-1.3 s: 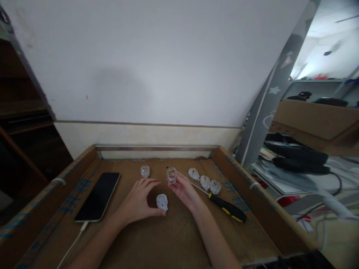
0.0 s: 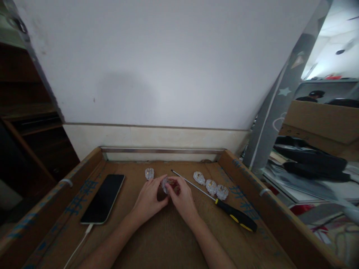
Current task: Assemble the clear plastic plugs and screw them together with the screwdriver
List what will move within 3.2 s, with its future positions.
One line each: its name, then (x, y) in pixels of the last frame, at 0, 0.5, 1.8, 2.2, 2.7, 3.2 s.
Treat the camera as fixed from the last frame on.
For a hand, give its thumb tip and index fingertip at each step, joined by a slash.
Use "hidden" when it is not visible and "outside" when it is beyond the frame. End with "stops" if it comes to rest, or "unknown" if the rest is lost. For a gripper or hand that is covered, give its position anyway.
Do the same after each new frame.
clear plastic plug body: (168, 186) (165, 183) (165, 186) (165, 188) (164, 188) (152, 175)
left hand: (165, 196)/(168, 177) (163, 182)/(164, 172) (164, 183)/(166, 180) (164, 183)/(166, 184) (163, 182)/(165, 182) (149, 170)/(150, 172)
right hand: (168, 185)/(167, 180) (167, 184)/(166, 179) (167, 183)/(165, 180) (167, 182)/(165, 182) (166, 182)/(164, 179) (241, 226)/(249, 223)

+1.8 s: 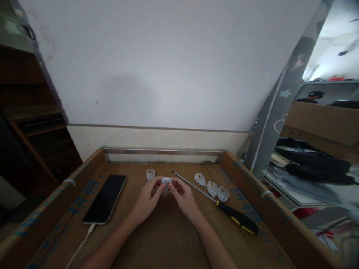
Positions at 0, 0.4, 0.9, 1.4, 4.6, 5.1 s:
clear plastic plug body: (166, 188) (166, 190) (166, 189) (154, 176) (169, 210) (169, 210)
left hand: (165, 184)/(167, 181) (165, 184)/(167, 185) (164, 183)/(166, 183) (150, 171)/(151, 173) (167, 196)/(168, 199) (169, 198)/(170, 197)
right hand: (168, 184)/(166, 182) (168, 183)/(166, 183) (167, 183)/(166, 180) (243, 229)/(251, 226) unknown

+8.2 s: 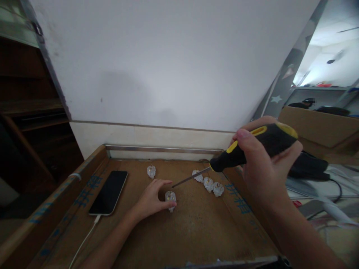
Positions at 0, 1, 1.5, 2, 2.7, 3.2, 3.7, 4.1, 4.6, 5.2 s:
black and yellow screwdriver: (230, 158) (208, 170) (202, 171) (194, 168) (190, 149) (189, 149) (188, 154) (184, 150) (185, 151) (186, 149)
left hand: (174, 203)/(172, 183) (176, 211)/(173, 193) (176, 211)/(175, 191) (176, 210)/(174, 193) (176, 209)/(173, 193) (175, 207)/(175, 191) (175, 206)/(174, 191) (176, 205)/(174, 191) (176, 206)/(176, 187) (176, 203)/(175, 186)
right hand: (235, 130)/(239, 146) (201, 149)/(213, 162) (192, 153)/(206, 166) (183, 151)/(192, 154) (187, 122)/(186, 124) (188, 122)/(178, 124) (184, 123)/(178, 128) (182, 116)/(173, 118) (186, 117)/(177, 120) (187, 120)/(184, 121)

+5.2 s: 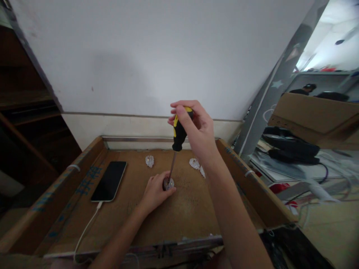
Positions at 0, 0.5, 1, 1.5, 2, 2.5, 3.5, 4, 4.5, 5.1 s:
black and yellow screwdriver: (179, 137) (194, 142) (173, 139) (161, 139) (183, 138) (184, 141) (193, 144) (192, 150) (194, 151) (185, 147)
right hand: (180, 108)/(177, 108) (211, 113)/(202, 108) (178, 106)/(164, 112) (165, 109)/(154, 100) (194, 106)/(177, 106) (192, 110)/(176, 105) (199, 118)/(181, 116) (199, 118)/(181, 123) (205, 120)/(192, 124) (181, 111)/(172, 121)

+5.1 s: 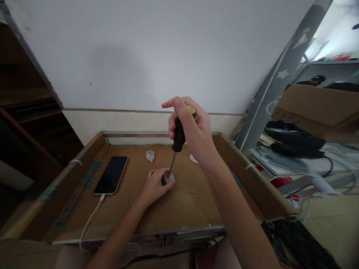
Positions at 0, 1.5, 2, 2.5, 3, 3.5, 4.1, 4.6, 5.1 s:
black and yellow screwdriver: (179, 138) (218, 144) (213, 146) (215, 145) (231, 148) (238, 167) (207, 143) (213, 153) (201, 137)
clear plastic plug body: (169, 177) (159, 155) (158, 156) stops
clear plastic plug: (194, 158) (194, 158) (194, 158) (185, 166) (177, 174) (174, 180) stops
left hand: (173, 181)/(172, 171) (162, 156)/(163, 150) (171, 155)/(174, 146) unknown
right hand: (175, 100)/(167, 112) (220, 112)/(224, 122) (216, 114)/(218, 125) (219, 113)/(220, 124) (258, 115)/(246, 127) (313, 133)/(278, 148) (226, 104)/(222, 123) (242, 115)/(238, 127) (218, 97)/(212, 109)

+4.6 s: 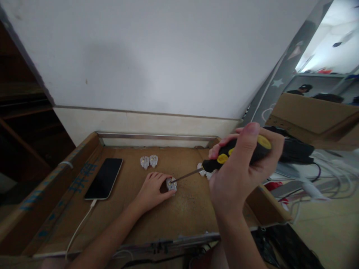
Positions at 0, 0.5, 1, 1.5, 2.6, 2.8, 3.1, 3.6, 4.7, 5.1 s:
black and yellow screwdriver: (219, 161) (203, 143) (196, 143) (204, 140) (194, 140) (195, 151) (190, 139) (197, 142) (192, 138) (189, 139)
right hand: (252, 123)/(245, 135) (224, 102)/(216, 114) (202, 109)/(210, 121) (202, 123)/(204, 120) (192, 108)/(192, 103) (188, 108)/(191, 118) (186, 107)/(191, 109) (193, 104)/(197, 105) (181, 117)/(177, 112) (183, 144)/(175, 127)

